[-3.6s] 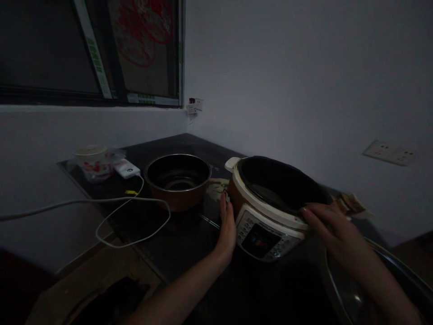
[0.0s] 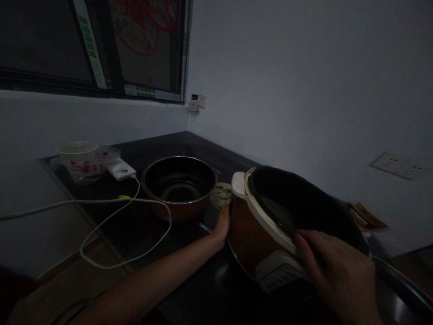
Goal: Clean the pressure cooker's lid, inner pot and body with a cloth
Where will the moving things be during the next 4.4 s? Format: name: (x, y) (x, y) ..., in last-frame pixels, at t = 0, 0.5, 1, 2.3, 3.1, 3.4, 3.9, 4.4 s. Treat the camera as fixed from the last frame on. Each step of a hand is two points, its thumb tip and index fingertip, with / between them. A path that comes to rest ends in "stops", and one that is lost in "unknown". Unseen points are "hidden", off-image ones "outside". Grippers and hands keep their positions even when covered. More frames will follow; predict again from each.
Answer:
left hand: (229, 201)/(236, 200) (233, 211)/(231, 201) (234, 193)/(238, 191) (240, 199)/(238, 190) (233, 196)/(243, 199) (240, 187)/(244, 184) (241, 220)/(235, 203) (244, 185)/(249, 179)
right hand: (297, 239)/(296, 237) (298, 240)/(296, 238) (298, 239)/(296, 238) (298, 238)/(296, 238) (308, 249)/(303, 242) (331, 264)/(320, 254) unknown

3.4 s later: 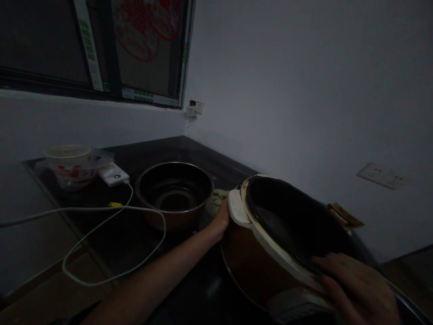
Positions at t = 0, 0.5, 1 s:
left hand: (237, 195)/(241, 192) (238, 230)/(232, 212) (241, 194)/(245, 188)

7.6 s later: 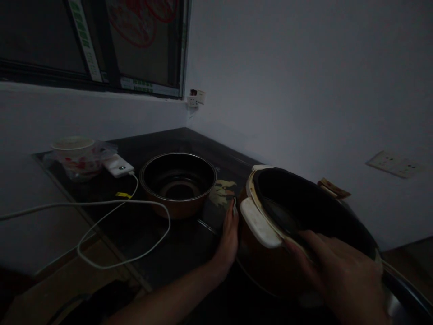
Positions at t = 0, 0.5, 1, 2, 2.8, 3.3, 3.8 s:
gold and white pressure cooker body: (303, 237) (298, 234) (292, 229) (286, 222) (280, 223) (285, 222) (286, 223)
dark cleaning cloth: (235, 207) (237, 221) (227, 210) (224, 209) (265, 248) (309, 294) outside
left hand: (236, 213)/(233, 201) (240, 223)/(230, 207) (230, 214)/(229, 204) (230, 213)/(224, 202) (260, 260)/(290, 258) outside (329, 250)/(313, 226)
right hand: (291, 243)/(296, 236) (266, 216)/(279, 225) (260, 207)/(270, 217) (250, 196)/(257, 206) outside/(328, 306) unknown

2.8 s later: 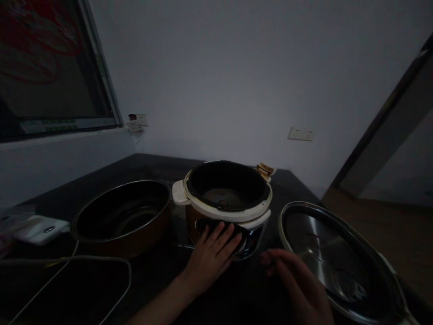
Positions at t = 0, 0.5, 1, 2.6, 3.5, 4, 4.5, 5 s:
gold and white pressure cooker body: (227, 209) (227, 208) (228, 208) (219, 214) (218, 212) stops
dark cleaning cloth: (223, 237) (254, 255) (297, 258) hidden hidden (264, 225) (265, 212) (261, 229)
left hand: (224, 249)/(240, 234) (267, 304)/(290, 278) (258, 213)/(248, 201) (233, 224)/(223, 218) (229, 212)/(220, 219) stops

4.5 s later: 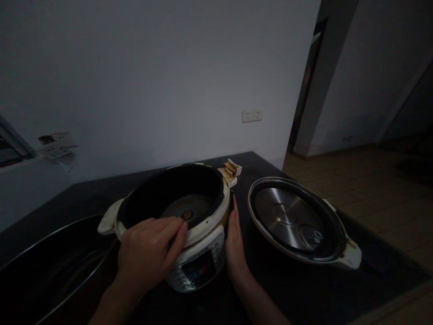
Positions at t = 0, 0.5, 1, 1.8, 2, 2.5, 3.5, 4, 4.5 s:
gold and white pressure cooker body: (176, 227) (174, 226) (174, 226) (175, 227) (175, 227) (175, 227) (176, 229) (182, 233) (179, 233)
dark cleaning cloth: (231, 203) (232, 221) hidden hidden hidden (216, 227) (223, 233) (224, 235) (225, 236)
left hand: (183, 226)/(179, 236) (184, 225)/(180, 235) (184, 224)/(179, 236) (184, 225)/(181, 235) (184, 225)/(181, 234) (184, 225)/(180, 236) (165, 227)/(162, 239) (145, 234)/(151, 246) (179, 234)/(187, 220)
right hand: (234, 213)/(233, 199) (231, 232)/(234, 218) (233, 205)/(224, 203) (228, 196)/(217, 199) (232, 204)/(224, 200) (209, 251)/(211, 222) (220, 253)/(227, 225) (237, 205)/(232, 200) (221, 247)/(234, 222)

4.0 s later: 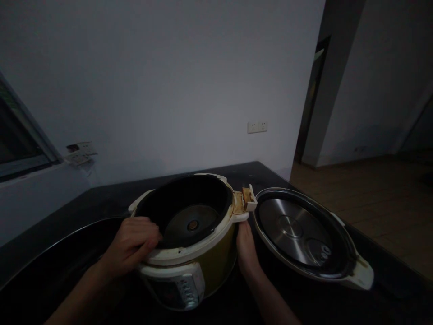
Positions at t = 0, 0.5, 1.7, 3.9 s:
gold and white pressure cooker body: (187, 239) (186, 238) (192, 230) (188, 230)
left hand: (155, 236)/(160, 249) (186, 238)/(194, 226) (202, 228)/(202, 225) (187, 233)/(191, 233)
right hand: (241, 214)/(236, 209) (224, 255)/(237, 231) (217, 254)/(231, 232) (239, 225)/(239, 209)

